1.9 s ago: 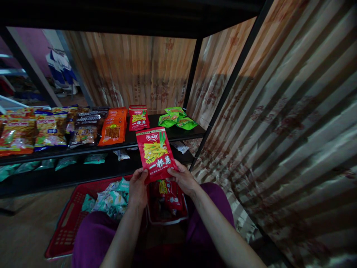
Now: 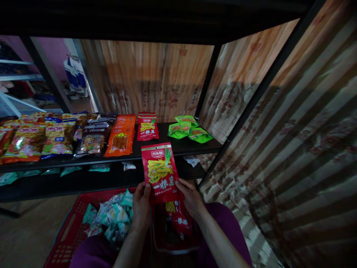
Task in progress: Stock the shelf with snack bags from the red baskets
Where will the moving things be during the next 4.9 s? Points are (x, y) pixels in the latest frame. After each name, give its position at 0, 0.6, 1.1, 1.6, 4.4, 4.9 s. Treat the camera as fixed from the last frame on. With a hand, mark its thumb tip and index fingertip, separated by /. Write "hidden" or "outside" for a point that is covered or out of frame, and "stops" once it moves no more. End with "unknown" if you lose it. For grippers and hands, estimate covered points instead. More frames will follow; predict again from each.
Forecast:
red snack bag: (160, 173) (157, 147) (149, 127) (149, 130) (148, 133) (148, 133)
red snack bag: (176, 214) (176, 214) (176, 214) (176, 214) hidden (173, 205)
left hand: (151, 184)/(150, 184) (148, 154)/(147, 154) (141, 132)/(141, 130) (142, 134)/(140, 130) (164, 247)/(171, 246) (174, 224)/(176, 225)
right hand: (176, 182)/(174, 179) (169, 153)/(166, 152) (157, 129)/(156, 130) (158, 133)/(158, 132) unknown

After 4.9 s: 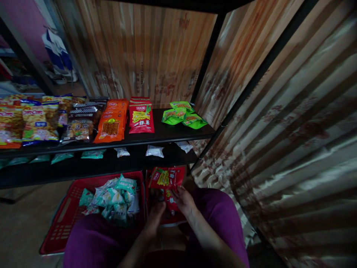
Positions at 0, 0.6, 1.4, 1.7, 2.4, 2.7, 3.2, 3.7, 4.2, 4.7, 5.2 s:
red snack bag: (167, 187) (157, 185) (163, 201) (164, 202) (161, 184) (158, 180) (154, 173) (156, 175) (157, 176) (157, 174) (149, 177)
left hand: (166, 203)/(167, 203) (158, 196)/(157, 189) (149, 196)/(154, 192) (146, 189)/(150, 189) unknown
right hand: (176, 186)/(178, 186) (183, 183)/(182, 178) (168, 164)/(168, 167) (168, 164)/(167, 167) (171, 170)/(169, 170) (170, 169)/(168, 169) (170, 187)/(166, 184) (173, 190)/(168, 188) (175, 198)/(170, 191) (174, 202)/(169, 190) (157, 234)/(148, 217)

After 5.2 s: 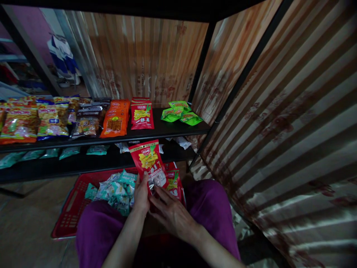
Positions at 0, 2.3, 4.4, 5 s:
red snack bag: (150, 166) (155, 178) (150, 169) (161, 173)
left hand: (147, 171)/(146, 170) (146, 176)/(147, 175) (149, 180)/(151, 180) (143, 181)/(143, 177)
right hand: (157, 210)/(150, 196) (166, 171)/(164, 172) (155, 196)/(156, 176) (170, 184)/(170, 175)

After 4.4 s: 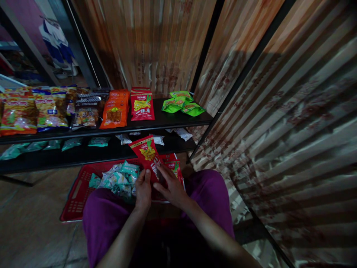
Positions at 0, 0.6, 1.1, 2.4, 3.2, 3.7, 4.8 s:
red snack bag: (150, 159) (162, 163) (154, 174) (160, 162) (144, 100) (143, 105) (146, 109)
left hand: (150, 170)/(152, 170) (144, 171)/(144, 167) (144, 159)/(147, 159) (155, 177)/(153, 172) (137, 115)/(135, 111) (141, 114)/(138, 108) (149, 111)/(145, 104)
right hand: (156, 185)/(157, 166) (171, 174)/(170, 166) (169, 182)/(166, 172) (171, 174)/(168, 168) (154, 107)/(151, 105) (154, 114)/(152, 112) (154, 98)/(152, 100)

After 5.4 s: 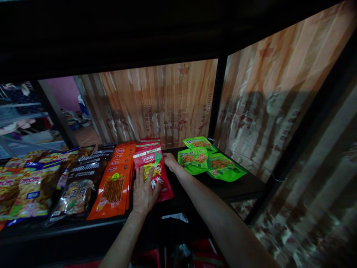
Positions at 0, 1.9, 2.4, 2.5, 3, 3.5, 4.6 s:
left hand: (157, 181)/(152, 168) (157, 174)/(150, 163) (158, 174)/(148, 163) (158, 174)/(148, 163) (154, 174)/(148, 164) (112, 169)/(107, 163) (117, 167)/(112, 166)

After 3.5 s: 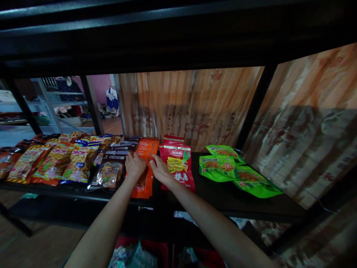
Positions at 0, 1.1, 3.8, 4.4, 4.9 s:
left hand: (141, 158)/(136, 153) (143, 158)/(137, 156) (147, 156)/(141, 155) (149, 156)/(144, 155) (149, 156)/(144, 155)
right hand: (151, 161)/(151, 154) (152, 157)/(153, 153) (155, 153)/(159, 147) (158, 152)/(160, 149) (158, 152)/(160, 148)

